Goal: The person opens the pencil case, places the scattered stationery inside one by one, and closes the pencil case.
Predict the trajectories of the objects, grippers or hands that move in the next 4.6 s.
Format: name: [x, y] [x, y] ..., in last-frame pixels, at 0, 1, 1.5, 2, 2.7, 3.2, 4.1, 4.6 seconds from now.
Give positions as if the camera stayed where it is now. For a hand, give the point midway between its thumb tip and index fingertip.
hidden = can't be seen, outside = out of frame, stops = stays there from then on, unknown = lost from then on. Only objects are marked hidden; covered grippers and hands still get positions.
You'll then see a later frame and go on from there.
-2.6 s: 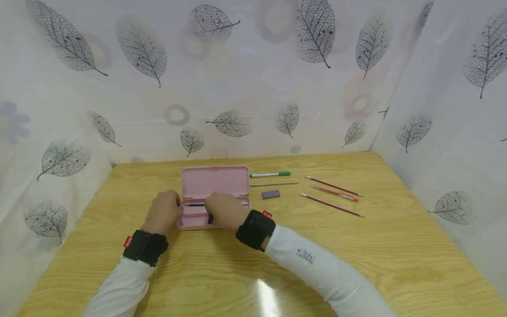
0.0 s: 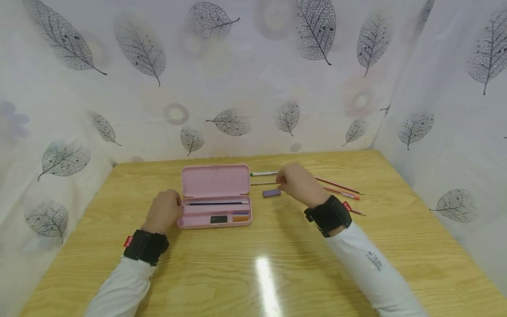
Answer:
red pencil with white eraser tip: [355, 212] [355, 212] [355, 212] [327, 201] [325, 200] [326, 199] [312, 190] [298, 187]
right hand: [276, 187] [321, 191] [322, 195] [319, 199] [321, 200] [321, 198] [307, 188] [290, 186]

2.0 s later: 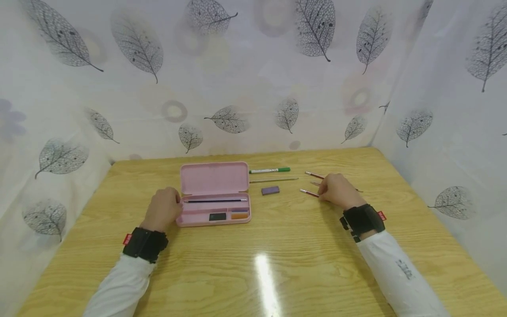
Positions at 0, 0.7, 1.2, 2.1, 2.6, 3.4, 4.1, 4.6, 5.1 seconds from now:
red pencil with white eraser tip: [325, 199] [324, 199] [323, 197] [307, 187] [292, 185] [254, 185] [219, 189] [207, 197] [202, 196]
right hand: [318, 197] [320, 198] [320, 196] [305, 186] [289, 183] [253, 183] [219, 187] [208, 194] [203, 195]

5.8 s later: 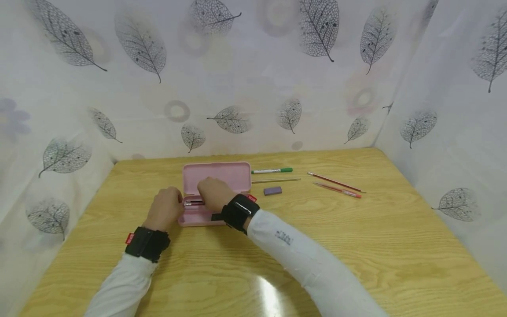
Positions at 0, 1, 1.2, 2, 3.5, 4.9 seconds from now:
red pencil with white eraser tip: [204, 203] [208, 208] [219, 207] stops
right hand: [204, 200] [207, 197] [211, 196] [243, 191] [330, 181] [332, 189]

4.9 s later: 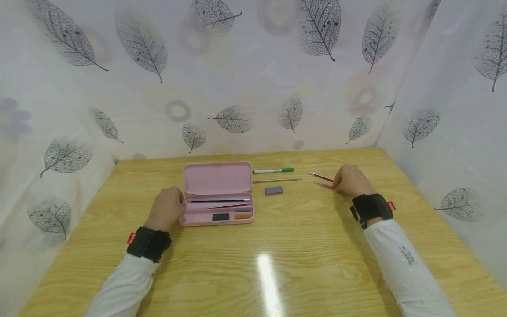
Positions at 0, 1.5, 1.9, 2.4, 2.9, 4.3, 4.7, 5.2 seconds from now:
orange-red pen: [336, 189] [337, 187] [331, 183] [326, 181] [315, 177] [236, 180] [218, 186] [210, 192]
right hand: [334, 189] [335, 188] [330, 185] [325, 181] [315, 179] [238, 180] [219, 185] [213, 188]

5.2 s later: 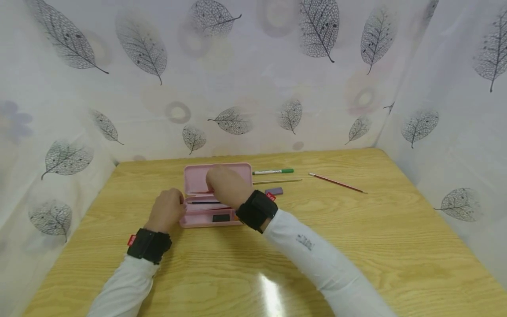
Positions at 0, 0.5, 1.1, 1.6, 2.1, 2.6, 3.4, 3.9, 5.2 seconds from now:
orange-red pen: [210, 193] [209, 197] [209, 203] [212, 206] [217, 206] stops
right hand: [213, 189] [214, 196] [214, 199] [212, 199] [214, 196] [225, 192] [258, 188] [270, 187] [269, 193]

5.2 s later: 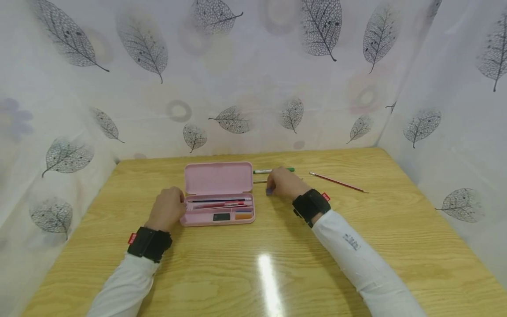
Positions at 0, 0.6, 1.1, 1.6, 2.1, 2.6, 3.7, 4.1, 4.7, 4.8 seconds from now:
purple eraser: [270, 191] [270, 191] [254, 189] [234, 195] [220, 203] [207, 210] [192, 215] [190, 217] stops
right hand: [270, 192] [270, 191] [253, 194] [233, 199] [219, 205] [207, 211] [187, 218] stops

